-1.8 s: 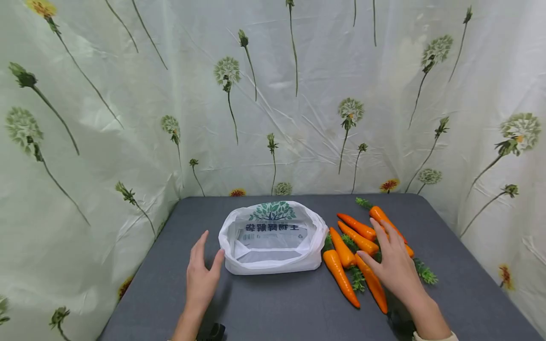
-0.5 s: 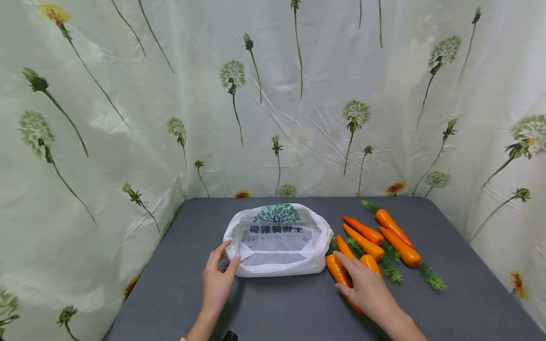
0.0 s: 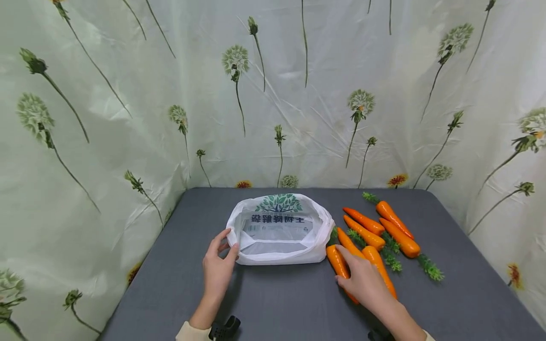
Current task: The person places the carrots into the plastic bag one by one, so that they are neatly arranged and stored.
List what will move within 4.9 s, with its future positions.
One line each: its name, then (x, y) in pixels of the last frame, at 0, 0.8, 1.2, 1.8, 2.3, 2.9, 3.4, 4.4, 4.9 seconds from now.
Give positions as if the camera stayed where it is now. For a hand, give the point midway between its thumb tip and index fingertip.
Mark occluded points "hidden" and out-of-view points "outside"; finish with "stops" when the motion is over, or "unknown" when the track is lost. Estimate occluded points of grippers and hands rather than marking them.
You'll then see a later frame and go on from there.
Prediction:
orange carrot with green leaves: (341, 270) (348, 267) (354, 263) (358, 246) (348, 233) (318, 222) (295, 216) (282, 242) (280, 251)
right hand: (333, 264) (344, 258) (351, 253) (358, 238) (346, 224) (317, 213) (291, 210) (276, 241) (278, 250)

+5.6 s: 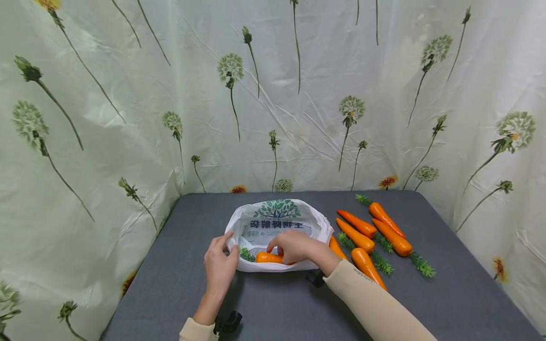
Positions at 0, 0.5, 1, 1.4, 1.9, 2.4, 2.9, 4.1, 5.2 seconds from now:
right hand: (272, 259) (272, 256) (274, 250) (277, 243) (293, 234) (320, 234) (342, 238) (356, 258) (354, 265)

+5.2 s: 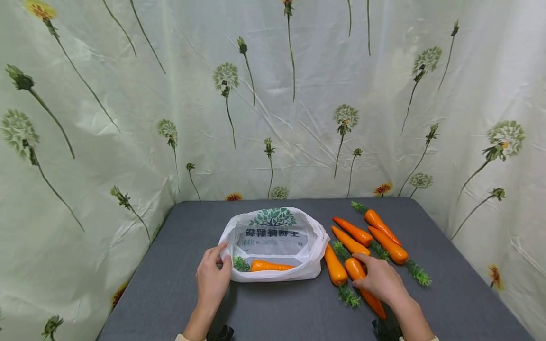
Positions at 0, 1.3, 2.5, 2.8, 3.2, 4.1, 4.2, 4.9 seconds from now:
orange carrot with green leaves: (363, 285) (365, 271) (346, 247) (340, 243) (327, 235) (296, 225) (291, 224) (282, 237)
right hand: (350, 273) (354, 258) (335, 232) (327, 228) (316, 222) (282, 216) (278, 218) (269, 234)

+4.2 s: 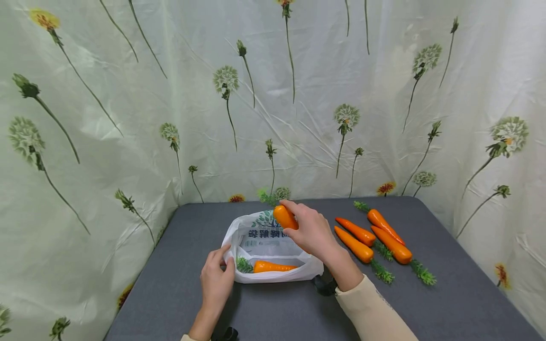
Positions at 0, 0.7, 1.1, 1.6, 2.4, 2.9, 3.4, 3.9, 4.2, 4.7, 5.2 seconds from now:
orange carrot with green leaves: (292, 224) (283, 237) (280, 244) (277, 251) (274, 254) (274, 256) (273, 256) (278, 255) stops
right hand: (279, 218) (271, 235) (269, 243) (267, 251) (266, 253) (268, 253) (267, 254) (266, 247) (269, 242) (284, 229) (312, 216)

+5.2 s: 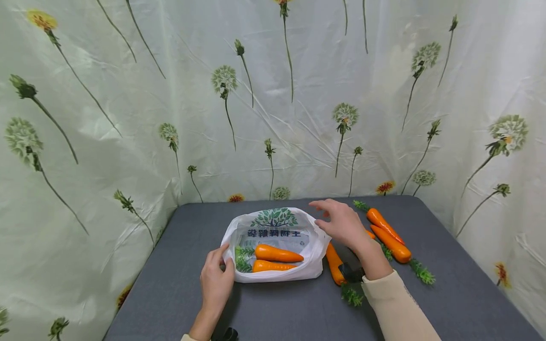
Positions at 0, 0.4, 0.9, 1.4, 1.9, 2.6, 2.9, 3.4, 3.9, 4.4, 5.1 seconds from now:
orange carrot with green leaves: (384, 225) (384, 225) (384, 225) (384, 225) (381, 221) (382, 221) (383, 219) (381, 211) (368, 205) (352, 202) (313, 204)
right hand: (310, 216) (333, 211) (353, 213) (366, 210) (371, 213) (373, 216) (373, 213) (367, 205) (358, 200) (343, 197) (303, 201)

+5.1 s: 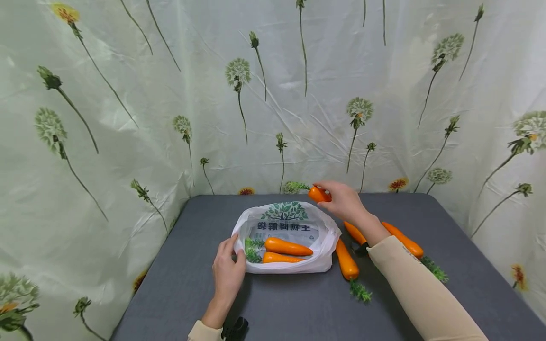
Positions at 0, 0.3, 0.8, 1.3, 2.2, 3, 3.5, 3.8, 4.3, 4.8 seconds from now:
orange carrot with green leaves: (325, 199) (311, 202) (293, 214) (286, 227) (282, 235) (282, 235) (287, 237) stops
right hand: (314, 196) (299, 200) (279, 213) (273, 226) (272, 234) (273, 231) (277, 226) (283, 225) (302, 223) (326, 230)

